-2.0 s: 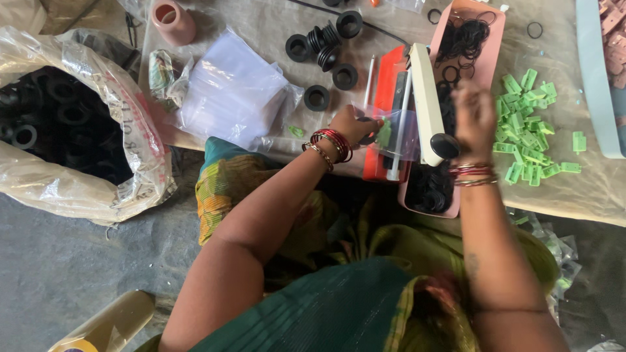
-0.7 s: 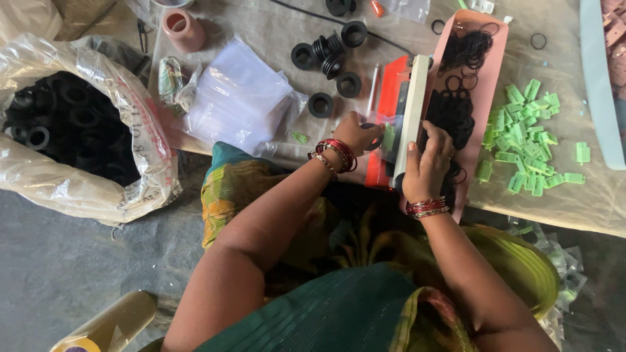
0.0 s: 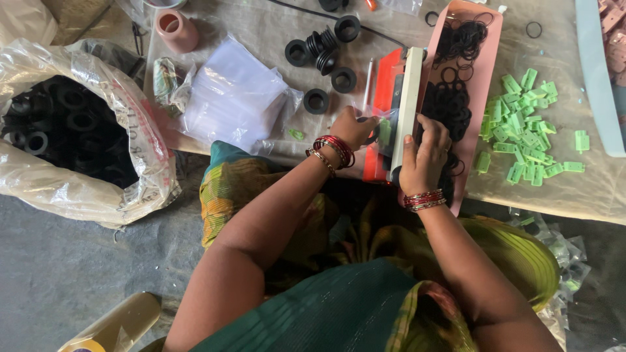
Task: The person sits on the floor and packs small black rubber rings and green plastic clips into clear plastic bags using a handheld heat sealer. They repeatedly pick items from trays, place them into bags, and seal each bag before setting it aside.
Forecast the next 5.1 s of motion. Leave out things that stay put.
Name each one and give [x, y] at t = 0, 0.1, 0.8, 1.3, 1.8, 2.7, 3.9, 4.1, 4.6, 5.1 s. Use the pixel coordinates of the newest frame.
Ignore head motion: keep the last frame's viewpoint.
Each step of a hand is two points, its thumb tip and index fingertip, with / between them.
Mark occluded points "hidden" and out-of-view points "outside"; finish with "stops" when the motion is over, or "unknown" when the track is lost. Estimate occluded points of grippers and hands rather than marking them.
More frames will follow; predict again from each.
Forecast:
orange and cream heat sealer: [402, 113] [402, 114] [411, 115] [415, 111] stops
clear bag with packed parts: [382, 132] [383, 132] [391, 138] [392, 158] [398, 150] [487, 149] hidden hidden hidden hidden
left hand: [377, 118]/[358, 117] [377, 119]/[358, 116] [381, 127]/[361, 115] [386, 145]/[381, 141] [389, 138]/[387, 132] [396, 139]/[393, 133] [347, 93]/[340, 84] [326, 58]/[317, 49] [235, 35]/[230, 32] [238, 33]/[234, 31]
right hand: [407, 136]/[419, 117] [407, 136]/[420, 117] [451, 100]/[442, 85] [443, 142]/[427, 127] [428, 164]/[430, 137] [519, 160]/[537, 137] [387, 212]/[402, 205] [339, 199]/[336, 189] [321, 159]/[314, 140] [298, 110]/[292, 102]

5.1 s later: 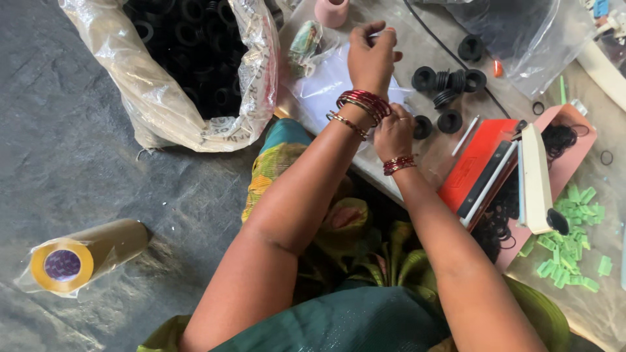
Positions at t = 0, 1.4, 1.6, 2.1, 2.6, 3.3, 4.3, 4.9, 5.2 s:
small clear plastic bag: hidden [428, 175] [430, 175] [446, 152] [444, 164] [444, 164] [451, 147] [442, 113] [442, 105]
left hand: [391, 28]/[382, 24] [443, 165]/[422, 149] [445, 170]/[426, 161] [433, 174]/[430, 165] [442, 173]/[443, 174] [435, 174]/[437, 170] [438, 163]/[440, 156] [432, 99]/[434, 98] [429, 95]/[435, 93]
right hand: [381, 120]/[380, 111] [430, 177]/[445, 164] [436, 177]/[458, 164] [445, 173]/[454, 165] [449, 174]/[458, 166] [450, 175]/[457, 166] [444, 169]/[453, 157] [434, 152]/[442, 143] [411, 143]/[417, 136]

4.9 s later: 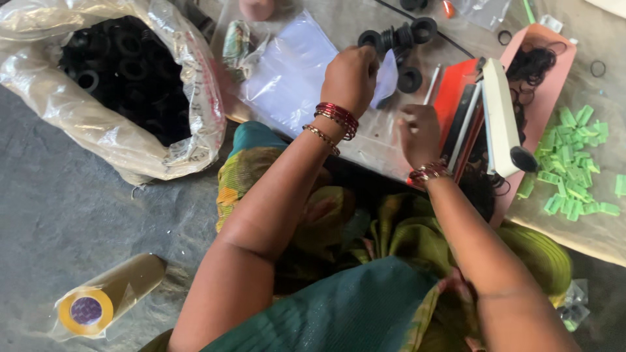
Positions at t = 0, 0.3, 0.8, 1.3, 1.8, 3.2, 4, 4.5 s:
small clear plastic bag: [385, 78] [384, 70] [402, 123] [408, 124] stops
black rubber grommet: [377, 98] [378, 101] [423, 127] [412, 130] [409, 126] [405, 119] stops
left hand: [370, 68]/[372, 66] [368, 64]/[373, 60] [392, 109]/[397, 112] [405, 120]/[406, 120] [399, 116]/[404, 110] [399, 110]/[408, 106] stops
right hand: [399, 118]/[405, 106] [378, 114]/[381, 105] [425, 144]/[424, 142] [413, 135]/[416, 128] [407, 137]/[413, 127] [451, 185]/[458, 183] [447, 188]/[454, 176] [460, 179]/[463, 176]

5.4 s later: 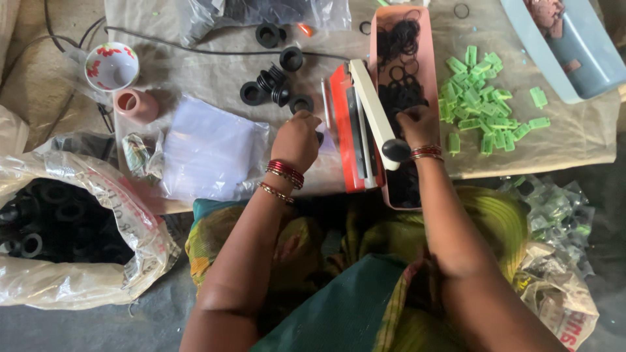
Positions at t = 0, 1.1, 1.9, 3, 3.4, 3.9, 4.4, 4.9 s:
small clear plastic bag: [325, 139] [327, 133] [324, 161] [328, 167] [327, 163] [333, 147] stops
black rubber grommet: [319, 138] hidden hidden [322, 165] [321, 164] [325, 151] stops
left hand: [313, 133]/[320, 127] [315, 128]/[320, 125] [310, 156]/[325, 147] [317, 167]/[329, 153] [314, 161]/[325, 147] [317, 142]/[328, 131] stops
right hand: [399, 113]/[405, 110] [416, 51]/[415, 57] [362, 169]/[352, 174] [350, 163]/[334, 165] [379, 222]/[363, 228] [453, 145]/[464, 143] [466, 146]/[470, 133] [449, 156]/[463, 157]

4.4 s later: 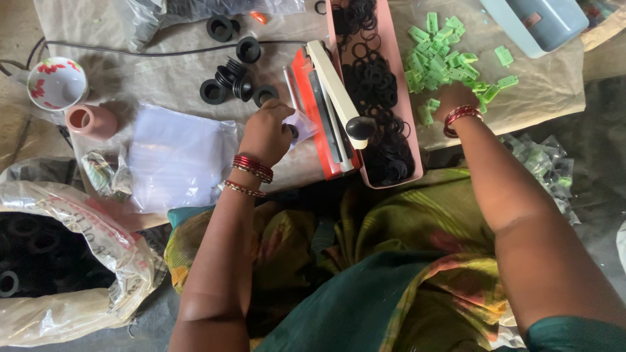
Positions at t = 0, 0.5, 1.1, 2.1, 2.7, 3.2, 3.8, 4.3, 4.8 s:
right hand: [440, 111]/[442, 97] [424, 123]/[438, 122] [428, 114]/[438, 105] [420, 123]/[429, 115] [422, 124]/[428, 115] [423, 120]/[428, 112] [422, 120]/[429, 110] [422, 119]/[428, 111] [436, 93]/[448, 80]

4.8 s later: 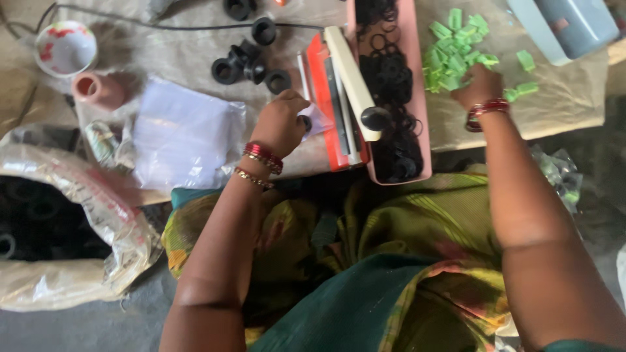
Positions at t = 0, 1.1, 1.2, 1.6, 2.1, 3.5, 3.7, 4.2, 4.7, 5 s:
small clear plastic bag: [312, 120] [307, 123] [307, 124] [306, 122] [302, 131] [283, 128] [276, 126] [284, 135] [299, 135] [323, 128]
black rubber grommet: [304, 123] hidden hidden hidden hidden [264, 135] [260, 133] [261, 137] [278, 138] [302, 138]
few green plastic clips: hidden [306, 126] [307, 124] [301, 125] [293, 126] [269, 129] [264, 126] [268, 134] [285, 134] [312, 127]
left hand: [299, 119]/[309, 107] [298, 128]/[306, 113] [301, 130]/[309, 115] [307, 129]/[308, 114] [294, 129]/[300, 115] [271, 132]/[277, 108] [266, 128]/[268, 106] [277, 140]/[277, 115] [289, 133]/[289, 115] [310, 125]/[308, 115]
right hand: [454, 95]/[467, 83] [315, 137]/[317, 125] [312, 138]/[314, 129] [311, 131]/[313, 129] [315, 151]/[306, 141] [303, 150]/[296, 135] [299, 154]/[307, 133] [308, 149]/[306, 133] [326, 147]/[319, 120] [354, 129]/[349, 107]

